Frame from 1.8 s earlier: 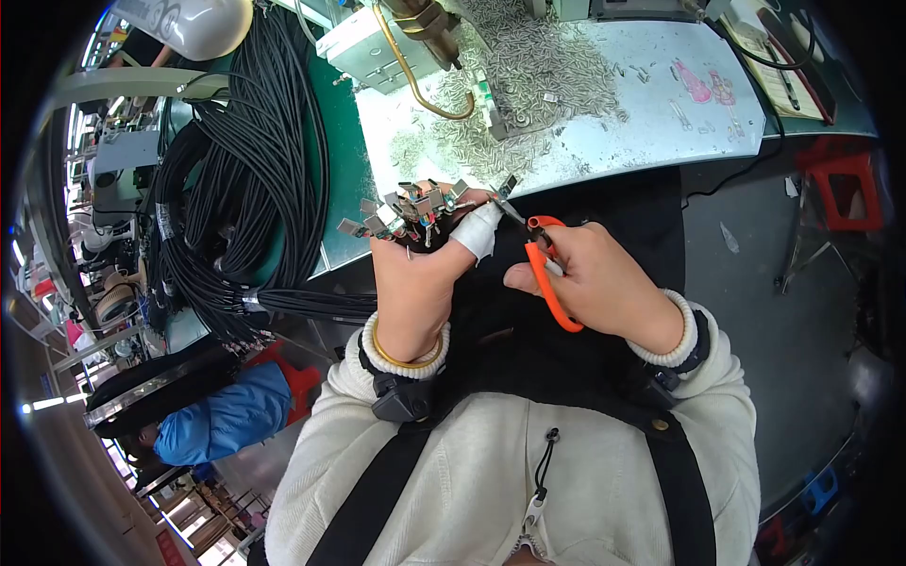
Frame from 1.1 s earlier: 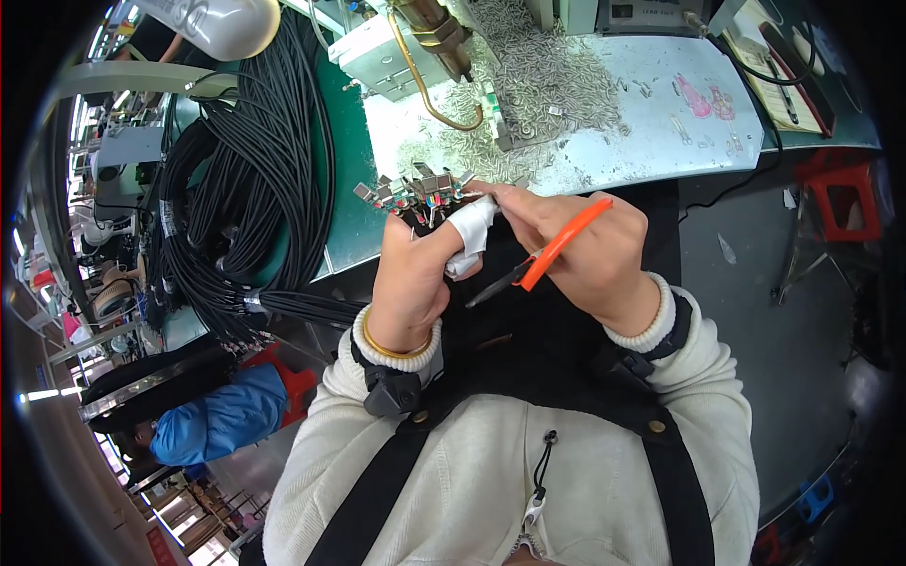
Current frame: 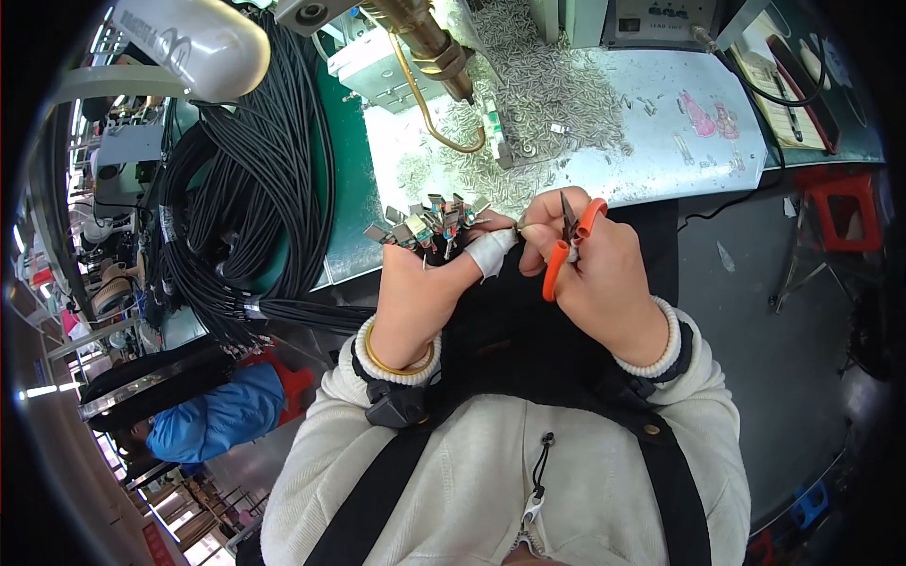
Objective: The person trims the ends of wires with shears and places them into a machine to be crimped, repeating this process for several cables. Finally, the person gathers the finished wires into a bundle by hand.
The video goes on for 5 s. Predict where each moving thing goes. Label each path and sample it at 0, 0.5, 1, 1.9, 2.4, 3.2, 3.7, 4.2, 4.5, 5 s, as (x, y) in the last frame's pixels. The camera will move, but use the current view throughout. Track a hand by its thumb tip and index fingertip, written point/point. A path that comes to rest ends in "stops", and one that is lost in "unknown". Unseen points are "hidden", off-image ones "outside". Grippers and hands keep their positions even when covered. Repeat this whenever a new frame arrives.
orange-handled shears: (572, 241) (732, 234) (613, 137) (541, 98) (542, 100) (582, 167) (577, 238) (571, 146) (547, 100) (535, 105)
bundle of black cables with connectors: (436, 239) (404, 245) (399, 147) (406, 133) (409, 139) (405, 199) (400, 262) (410, 172) (411, 139) (407, 141)
left hand: (495, 242)/(499, 224) (461, 241)/(460, 216) (452, 136)/(453, 126) (472, 130)/(458, 119) (474, 136)/(460, 127) (454, 207)/(465, 185) (461, 255)/(463, 227) (466, 169)/(469, 157) (468, 133)/(468, 126) (475, 131)/(463, 125)
right hand: (536, 227)/(537, 224) (674, 184)/(666, 184) (564, 138)/(563, 147) (498, 108)/(516, 127) (500, 112)/(516, 125) (522, 176)/(529, 188) (513, 226)/(524, 233) (521, 155)/(527, 162) (509, 110)/(520, 120) (503, 113)/(511, 122)

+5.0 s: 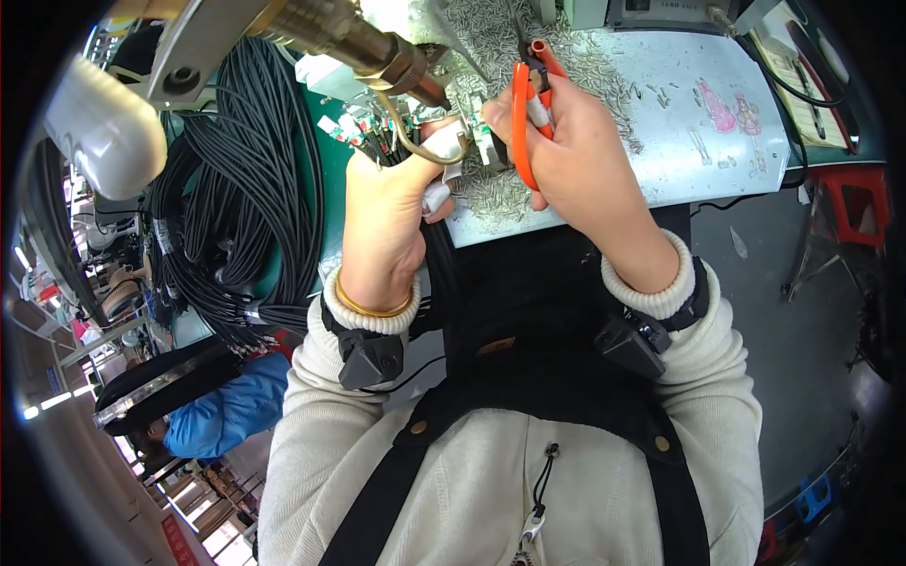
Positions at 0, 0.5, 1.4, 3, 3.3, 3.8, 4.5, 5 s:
orange-handled shears: (529, 96) (529, 99) (573, 218) (539, 86) (533, 93) (529, 103) (552, 126) (573, 224)
bundle of black cables with connectors: (386, 146) (383, 149) (378, 267) (386, 141) (381, 144) (381, 147) (383, 183) (384, 269)
left hand: (461, 132)/(449, 123) (459, 136)/(447, 132) (421, 271)/(448, 234) (452, 133)/(448, 119) (453, 131)/(449, 123) (452, 135)/(446, 133) (440, 186)/(446, 162) (431, 284)/(448, 253)
right hand: (493, 108)/(504, 116) (492, 115)/(500, 118) (512, 223)/(508, 247) (499, 105)/(509, 118) (491, 104)/(503, 116) (490, 117)/(502, 120) (504, 139)/(518, 149) (527, 231)/(524, 256)

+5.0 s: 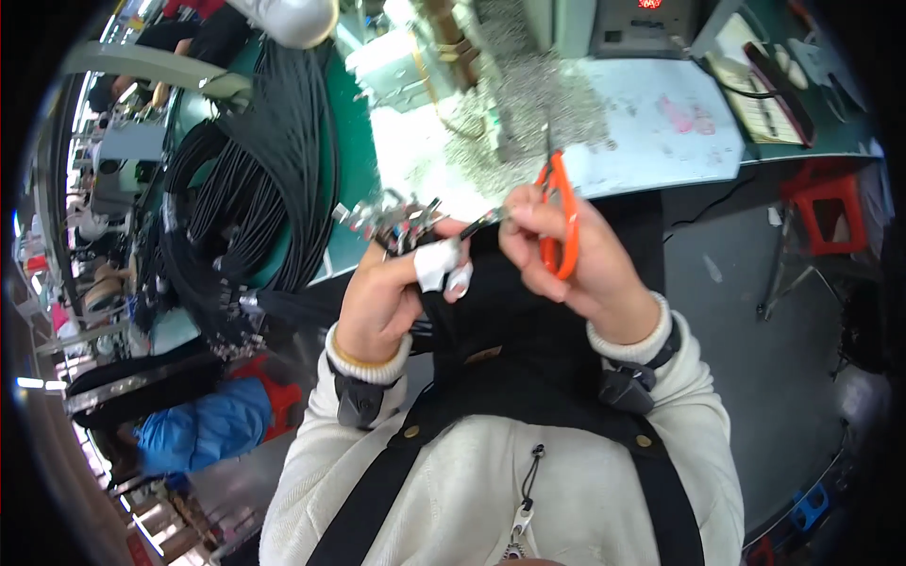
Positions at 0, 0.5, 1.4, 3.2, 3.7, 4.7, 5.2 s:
orange-handled shears: (556, 195) (540, 213) (563, 210) (558, 236) (537, 140) (521, 106) (525, 107)
bundle of black cables with connectors: (399, 235) (418, 259) (420, 254) (415, 236) (400, 162) (402, 141) (408, 141)
left hand: (437, 252)/(452, 228) (458, 258)/(463, 235) (477, 256)/(473, 227) (470, 241)/(465, 219) (450, 166)/(454, 157) (464, 138)/(451, 135) (462, 145)/(460, 135)
right hand: (520, 201)/(518, 225) (505, 225)/(507, 237) (513, 220)/(516, 234) (507, 231)/(513, 240) (498, 149)/(502, 166) (495, 119)/(496, 131) (496, 121)/(500, 135)

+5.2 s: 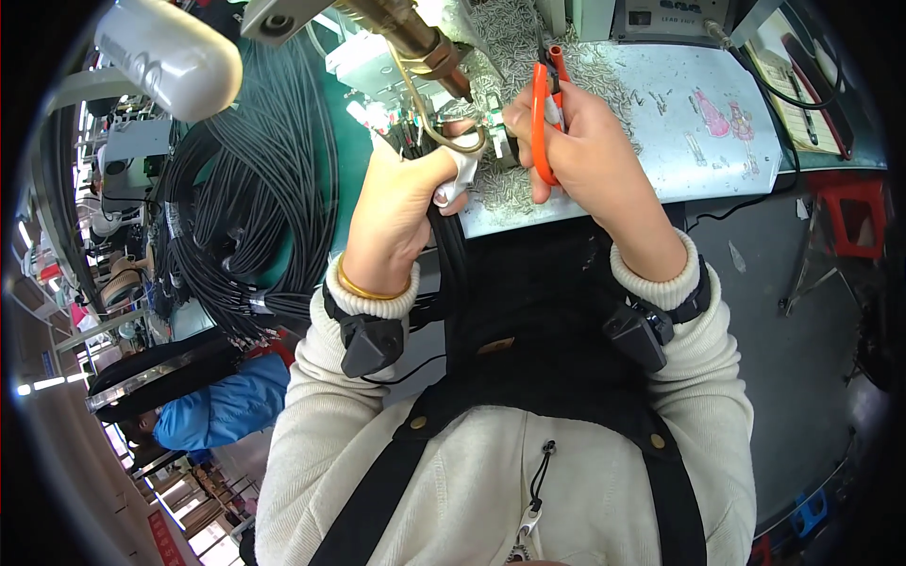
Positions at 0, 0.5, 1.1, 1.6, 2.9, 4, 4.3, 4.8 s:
orange-handled shears: (546, 96) (548, 218) (540, 272) (537, 272) (570, 245) (538, 298) (542, 298) (587, 261)
bundle of black cables with connectors: (409, 139) (395, 260) (394, 281) (396, 281) (452, 275) (419, 265) (428, 282) (425, 256)
left hand: (471, 143)/(470, 128) (459, 272)/(460, 233) (467, 274)/(460, 249) (465, 279)/(447, 256) (512, 295)/(518, 275) (471, 259)/(466, 245) (492, 275)/(483, 257) (480, 256)/(482, 240)
right hand: (511, 114)/(517, 128) (517, 215)/(514, 256) (514, 285)/(553, 260) (531, 287)/(564, 266) (508, 268)/(509, 265) (513, 281)/(514, 267) (523, 278)/(517, 269) (523, 260)/(541, 248)

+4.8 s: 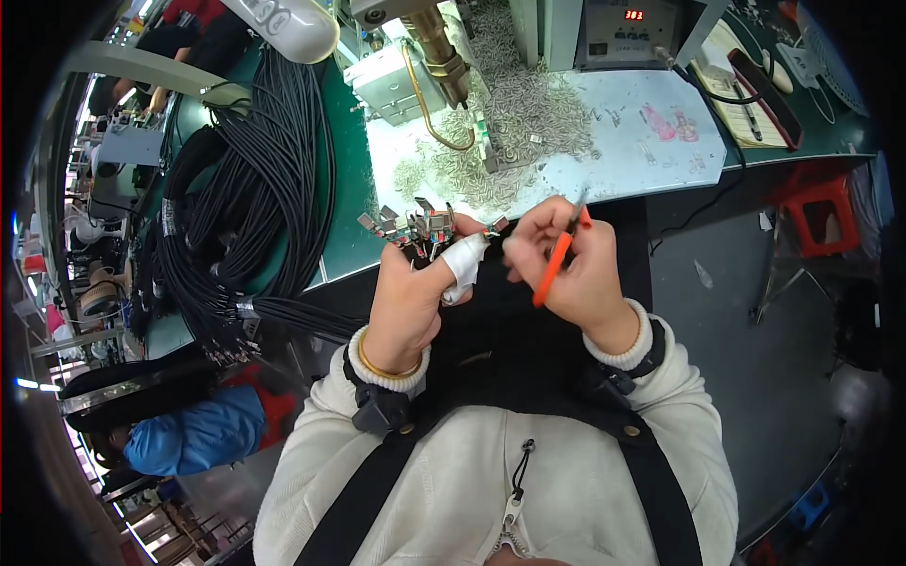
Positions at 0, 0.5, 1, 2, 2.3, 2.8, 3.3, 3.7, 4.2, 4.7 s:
orange-handled shears: (563, 248) (512, 262) (560, 151) (524, 112) (543, 140) (578, 179) (525, 110) (525, 114) (540, 127) (529, 214)
bundle of black cables with connectors: (423, 243) (418, 240) (414, 145) (414, 140) (410, 169) (409, 186) (417, 137) (415, 141) (412, 158) (437, 243)
left hand: (472, 242)/(473, 231) (471, 233)/(469, 221) (458, 145)/(462, 138) (466, 140)/(462, 136) (461, 172)/(463, 162) (462, 186)/(462, 179) (460, 134)/(462, 135) (465, 144)/(450, 130) (458, 159)/(458, 151) (481, 247)/(482, 226)
right hand: (508, 249)/(523, 240) (491, 277)/(519, 264) (514, 159)/(520, 167) (492, 125)/(499, 133) (501, 152)/(506, 158) (537, 187)/(541, 195) (493, 124)/(502, 132) (495, 127)/(502, 135) (502, 139)/(509, 149) (490, 215)/(494, 204)

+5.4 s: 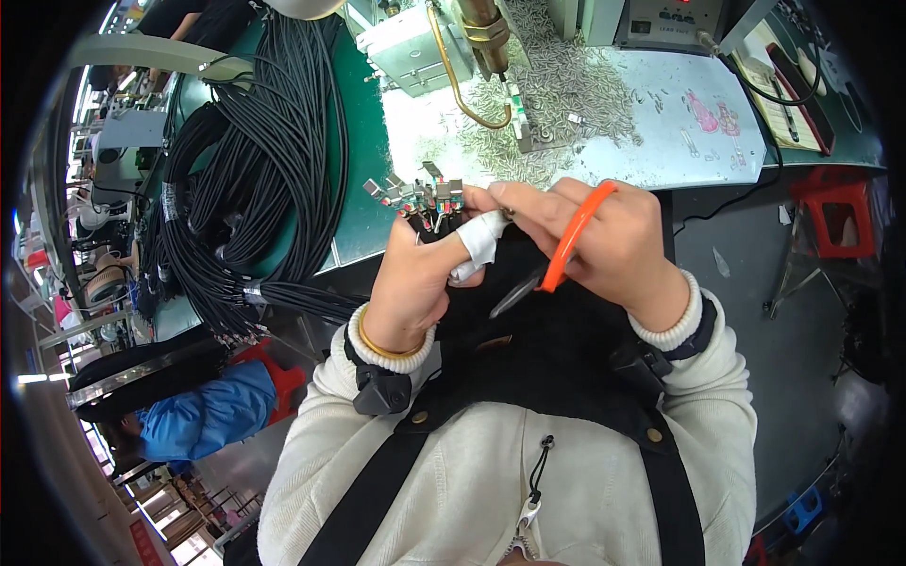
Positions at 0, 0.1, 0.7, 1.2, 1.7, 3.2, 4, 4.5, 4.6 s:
orange-handled shears: (558, 258) (551, 265) (551, 258) (599, 269) (605, 239) (555, 87) (593, 155) (593, 210) (591, 212)
bundle of black cables with connectors: (432, 216) (435, 217) (461, 245) (436, 224) (433, 221) (435, 116) (430, 197) (455, 235) (461, 241)
left hand: (498, 223)/(493, 211) (499, 225)/(495, 214) (512, 233)/(505, 217) (505, 225)/(501, 211) (501, 227)/(500, 207) (489, 115)/(487, 109) (494, 203)/(509, 174) (513, 236)/(520, 217) (516, 237)/(521, 220)
right hand: (537, 213)/(542, 207) (539, 225)/(539, 217) (531, 225)/(537, 217) (553, 223)/(547, 207) (539, 236)/(543, 214) (524, 102)/(523, 110) (545, 161)/(556, 161) (553, 207)/(559, 197) (554, 210)/(559, 205)

